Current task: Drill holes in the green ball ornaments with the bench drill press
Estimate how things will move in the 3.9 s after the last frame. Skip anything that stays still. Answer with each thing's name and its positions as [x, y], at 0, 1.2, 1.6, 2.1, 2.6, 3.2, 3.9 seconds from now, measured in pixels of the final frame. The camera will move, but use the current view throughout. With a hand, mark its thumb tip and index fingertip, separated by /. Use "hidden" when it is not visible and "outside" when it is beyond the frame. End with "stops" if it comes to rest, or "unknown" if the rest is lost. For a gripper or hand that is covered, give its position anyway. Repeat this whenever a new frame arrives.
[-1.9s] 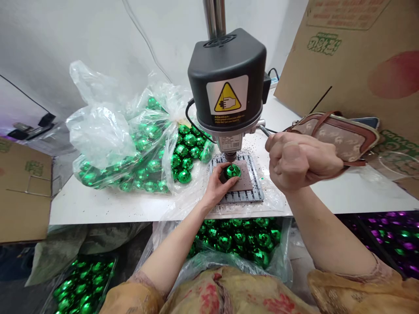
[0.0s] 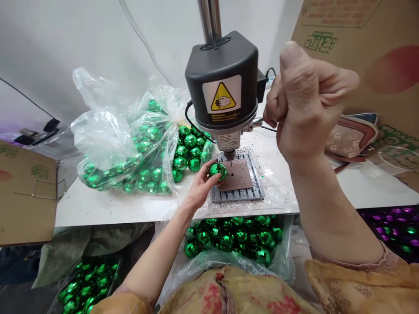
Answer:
shiny green ball ornament: [218, 172] [235, 169] [235, 169] [233, 170] [233, 170] hidden hidden
shiny green ball ornament: [194, 165] [194, 165] [194, 165] [194, 165] [194, 165] [194, 165] [209, 164]
left hand: [219, 172]/[216, 159] [241, 175]/[230, 163] [240, 176]/[231, 163] [240, 176]/[231, 163] [240, 176]/[231, 163] [211, 221]/[212, 210] [204, 161]/[201, 154]
right hand: [288, 44]/[283, 114] [286, 51]/[285, 117] [291, 84]/[285, 139] [282, 131]/[285, 160] [280, 124]/[284, 157] [283, 50]/[280, 118] [285, 64]/[283, 123]

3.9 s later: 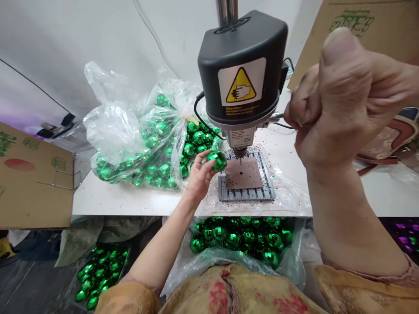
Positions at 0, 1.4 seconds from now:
shiny green ball ornament: [217, 161] [243, 168]
left hand: [212, 158]/[209, 150] [248, 175]/[238, 161]

